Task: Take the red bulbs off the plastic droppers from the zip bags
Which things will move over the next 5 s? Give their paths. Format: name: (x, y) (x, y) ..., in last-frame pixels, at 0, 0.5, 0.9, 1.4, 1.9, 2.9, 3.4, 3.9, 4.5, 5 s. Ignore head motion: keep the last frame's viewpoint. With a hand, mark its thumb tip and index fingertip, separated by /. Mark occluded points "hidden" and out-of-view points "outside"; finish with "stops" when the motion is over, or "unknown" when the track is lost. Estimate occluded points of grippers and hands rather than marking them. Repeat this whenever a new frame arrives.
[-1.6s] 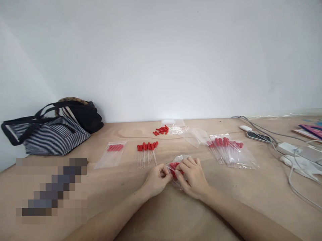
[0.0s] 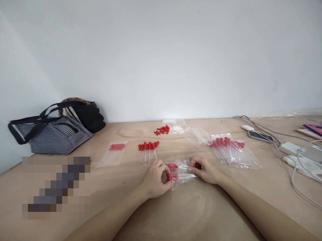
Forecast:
clear zip bag with red seal line: (182, 172) (183, 171) (183, 171) (186, 170) (186, 170) (185, 169) (177, 191) (164, 192) (168, 192) (169, 192)
pair of red-bulb droppers: (179, 177) (173, 180) (172, 183) (161, 189) (158, 151) (164, 149) stops
small bunch of red-bulb droppers: (179, 167) (183, 165) (183, 165) (186, 164) (186, 164) (185, 163) (170, 186) (162, 194) (165, 196) (165, 196)
left hand: (171, 181)/(169, 177) (165, 181)/(165, 174) (164, 192)/(171, 181) (152, 191)/(151, 199) (156, 144)/(158, 149) (164, 170)/(167, 171) (175, 181)/(171, 166) (154, 196)/(152, 178) (163, 200)/(161, 197) (163, 200)/(158, 199)
right hand: (188, 168)/(193, 171) (194, 163)/(198, 166) (194, 163)/(198, 166) (195, 162)/(200, 165) (195, 161)/(200, 165) (194, 156)/(196, 160) (170, 165)/(168, 169) (183, 193)/(181, 196) (177, 189)/(173, 197) (175, 198)/(174, 202)

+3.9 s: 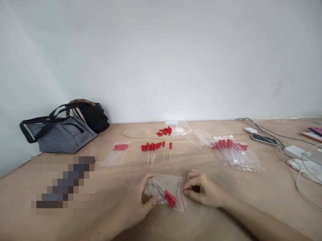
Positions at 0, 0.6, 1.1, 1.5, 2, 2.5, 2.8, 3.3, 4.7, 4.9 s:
small bunch of red-bulb droppers: (164, 194) (167, 196) (167, 196) (169, 194) (168, 190) (170, 188) (170, 189) (169, 187) (180, 154) (171, 153)
left hand: (157, 196)/(154, 178) (166, 199)/(163, 196) (166, 200)/(161, 199) (164, 191)/(160, 195) (163, 196)/(162, 193) (165, 196)/(162, 193) (164, 196)/(162, 193) (164, 196)/(163, 193) (154, 204)/(154, 196) (150, 208)/(151, 199)
right hand: (185, 194)/(183, 196) (180, 189)/(176, 197) (178, 198)/(177, 202) (176, 203)/(165, 197) (180, 196)/(171, 191) (180, 194)/(173, 191) (179, 196)/(175, 192) (179, 188)/(175, 187) (179, 143)/(183, 146) (169, 141)/(172, 145)

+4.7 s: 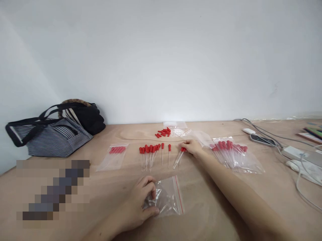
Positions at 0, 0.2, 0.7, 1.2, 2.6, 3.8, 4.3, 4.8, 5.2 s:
clear zip bag with red seal line: (166, 197) (163, 203) (163, 204) (163, 204) (163, 203) (189, 145) (195, 131) (192, 150) (192, 150)
clear zip bag: (112, 157) (112, 157) (112, 157) (112, 157) (112, 157) (112, 157) (114, 156) (132, 175) (162, 206)
small bunch of red-bulb droppers: (180, 157) (170, 156) (165, 155) hidden (168, 155) stops
left hand: (154, 211)/(153, 203) (149, 217)/(150, 206) (150, 220)/(151, 207) (151, 220)/(152, 206) (156, 196)/(152, 196) (161, 182)/(158, 180) (117, 150)/(106, 148) unknown
right hand: (179, 145)/(182, 148) (169, 143)/(171, 147) (169, 149)/(174, 145) unknown

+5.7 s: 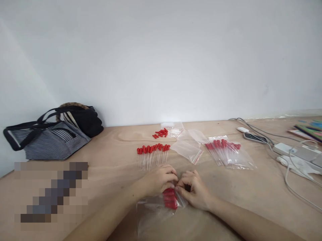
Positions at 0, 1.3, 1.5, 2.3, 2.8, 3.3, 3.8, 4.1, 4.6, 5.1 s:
clear zip bag: (160, 208) (161, 210) (164, 208) (163, 201) (163, 199) (164, 200) (169, 197) (168, 197) (159, 198) (158, 198)
bunch of three red-bulb droppers: hidden hidden hidden (166, 192) (166, 191) (171, 193) (180, 180) (177, 185) (177, 161) (167, 150)
pair of red-bulb droppers: (165, 204) (166, 206) (168, 202) (169, 200) (169, 197) (170, 197) (170, 196) (170, 196) (159, 198) (159, 199)
left hand: (174, 186)/(177, 186) (174, 190)/(177, 195) (174, 189)/(178, 196) (164, 206)/(169, 183) (166, 204)/(169, 188) (164, 204)/(165, 191) (162, 202)/(161, 192) (162, 202)/(162, 192) (153, 205)/(154, 194) (153, 207)/(154, 196)
right hand: (177, 188)/(182, 195) (178, 189)/(178, 198) (180, 184)/(180, 193) (180, 203)/(176, 190) (177, 200)/(169, 186) (176, 204)/(173, 194) (181, 179)/(183, 176) (178, 176)/(183, 175) (175, 151)/(176, 150) (163, 146)/(163, 143)

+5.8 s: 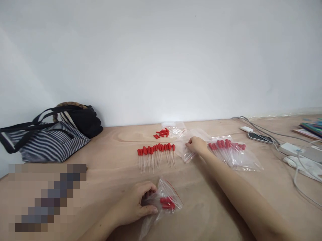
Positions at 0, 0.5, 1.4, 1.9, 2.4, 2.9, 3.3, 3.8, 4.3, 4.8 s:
clear zip bag with red seal line: (189, 149) (194, 141) stops
clear zip bag: (162, 203) (162, 204) (162, 204) (161, 204) (161, 202) (165, 198) (165, 198) (167, 201) (166, 203) (169, 201)
bunch of three red-bulb droppers: (171, 153) (171, 153) (177, 142) (178, 150) (177, 156) stops
pair of red-bulb droppers: (163, 202) (163, 203) (162, 202) (162, 202) (163, 202) (168, 196) (168, 197) (173, 200) (176, 202) (183, 195)
left hand: (157, 212)/(156, 200) (157, 212)/(157, 199) (156, 212)/(156, 199) (157, 211)/(157, 199) (157, 211)/(157, 198) (163, 204)/(161, 195) (163, 204)/(161, 197) (166, 202)/(166, 198) (168, 207)/(167, 196) (165, 205)/(164, 186)
right hand: (188, 143)/(190, 144) (195, 132)/(195, 134) (174, 145)/(178, 138) (173, 149)/(177, 146) (173, 153)/(175, 148) (182, 192)/(178, 192) (181, 195)/(174, 190) (185, 214)/(181, 200) (187, 212)/(187, 204) (189, 193)/(190, 189)

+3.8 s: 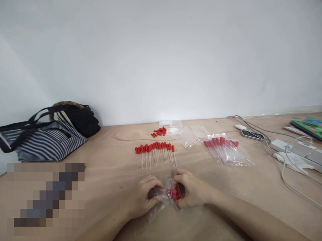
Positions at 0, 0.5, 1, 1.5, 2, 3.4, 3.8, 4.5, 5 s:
clear zip bag: (164, 197) (163, 199) (166, 197) (167, 196) (167, 196) hidden (147, 151) (193, 134) (193, 134)
pair of red-bulb droppers: (168, 193) (171, 196) (178, 189) (176, 189) (187, 167) (177, 153) stops
left hand: (163, 197)/(162, 193) (164, 202)/(163, 192) (161, 200)/(161, 182) (160, 196)/(158, 187) (157, 201)/(155, 191) unknown
right hand: (180, 208)/(176, 195) (182, 206)/(182, 198) (184, 188)/(185, 184) (183, 196)/(182, 187) (187, 153)/(187, 153) (186, 142)/(188, 141) (168, 146)/(167, 144) (205, 136)/(211, 132) (219, 142)/(227, 144)

